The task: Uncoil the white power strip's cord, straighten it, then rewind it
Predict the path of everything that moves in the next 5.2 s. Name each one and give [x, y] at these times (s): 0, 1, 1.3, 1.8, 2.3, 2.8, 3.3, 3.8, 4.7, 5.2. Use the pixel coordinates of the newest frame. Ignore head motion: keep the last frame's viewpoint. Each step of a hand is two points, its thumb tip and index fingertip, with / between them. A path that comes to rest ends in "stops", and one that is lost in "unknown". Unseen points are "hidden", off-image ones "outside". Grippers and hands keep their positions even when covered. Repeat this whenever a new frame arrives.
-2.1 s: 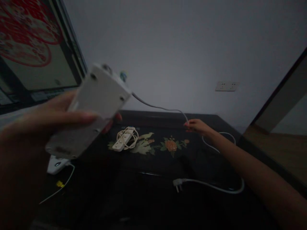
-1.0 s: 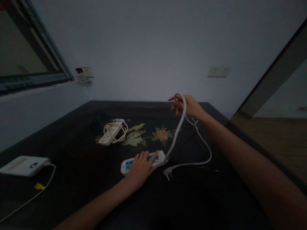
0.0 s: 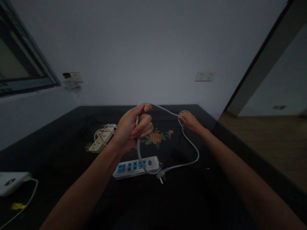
left hand: [146, 106]/[151, 115] [146, 131]/[148, 130] [129, 113]/[131, 106] [157, 98]/[151, 110] [109, 75]/[109, 86] [76, 91]/[76, 96] [36, 80]/[42, 91] [73, 77]/[87, 92] [51, 84]/[78, 109] [67, 87]/[86, 109]
right hand: [177, 118]/[179, 121] [190, 71]/[196, 75] [175, 79]/[183, 79] [164, 99]/[170, 101] [195, 95]/[202, 105] [234, 93]/[230, 107] [187, 128]/[190, 129] [161, 141]/[159, 134] [142, 82]/[142, 88] [173, 18]/[176, 19]

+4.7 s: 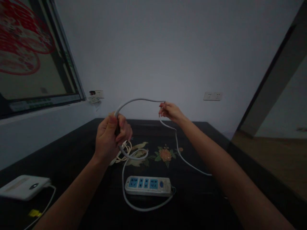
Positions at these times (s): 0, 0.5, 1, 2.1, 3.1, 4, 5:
white power strip with blue sockets and cord: [148, 185] [148, 185] [148, 185] [148, 185] [148, 184] [150, 175] [158, 193]
left hand: [115, 112]/[122, 128] [117, 112]/[123, 127] [116, 116]/[120, 126] [163, 137]/[162, 136] [155, 201]/[158, 175] [155, 181]/[147, 162] [162, 209]/[167, 182]
right hand: [159, 104]/[159, 108] [186, 60]/[188, 60] [191, 95]/[192, 96] [182, 161]/[177, 160] [180, 181]/[174, 179] [157, 223]/[151, 201] [169, 189]/[179, 195]

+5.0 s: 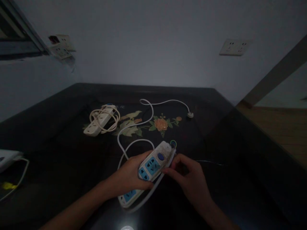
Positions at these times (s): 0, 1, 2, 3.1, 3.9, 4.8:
white power strip with blue sockets and cord: [147, 172] [165, 162] [161, 162] [157, 174] [161, 171] [171, 156]
left hand: [152, 186]/[160, 157] [151, 180]/[155, 149] [150, 171]/[154, 152] [151, 180]/[157, 163] [149, 178]/[156, 151] [142, 162]/[144, 148]
right hand: [162, 168]/[174, 173] [181, 157]/[182, 148] [174, 160]/[181, 154] [165, 186]/[171, 177] [165, 181]/[175, 173] [173, 162]/[182, 163]

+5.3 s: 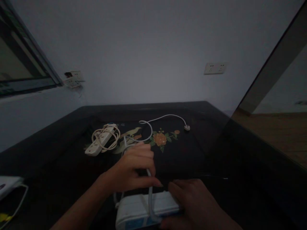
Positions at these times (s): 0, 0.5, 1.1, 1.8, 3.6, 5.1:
white power strip with blue sockets and cord: [153, 209] [164, 155] [188, 108] [168, 133] [156, 147] [158, 144]
left hand: [162, 184]/[149, 180] [157, 154]/[161, 156] [149, 154]/[154, 146] [149, 156]/[146, 160] [149, 154]/[155, 155] [139, 152]/[139, 151]
right hand: [159, 228]/[170, 202] [175, 168]/[188, 165] [188, 113]/[202, 124] [171, 136]/[181, 136] [158, 155]/[172, 151] [162, 150]/[174, 147]

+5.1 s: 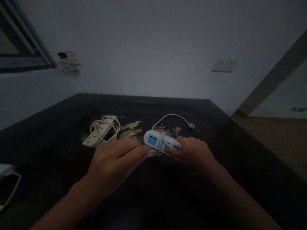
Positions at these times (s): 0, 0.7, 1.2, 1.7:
white power strip with blue sockets and cord: [165, 142] [144, 173] [140, 193] [153, 190]
left hand: [148, 152]/[147, 150] [144, 147]/[141, 148] [148, 152]/[150, 160] [161, 151]/[168, 139]
right hand: [167, 148]/[179, 145] [159, 187]/[162, 169] [152, 193]/[163, 175] [170, 191]/[175, 168]

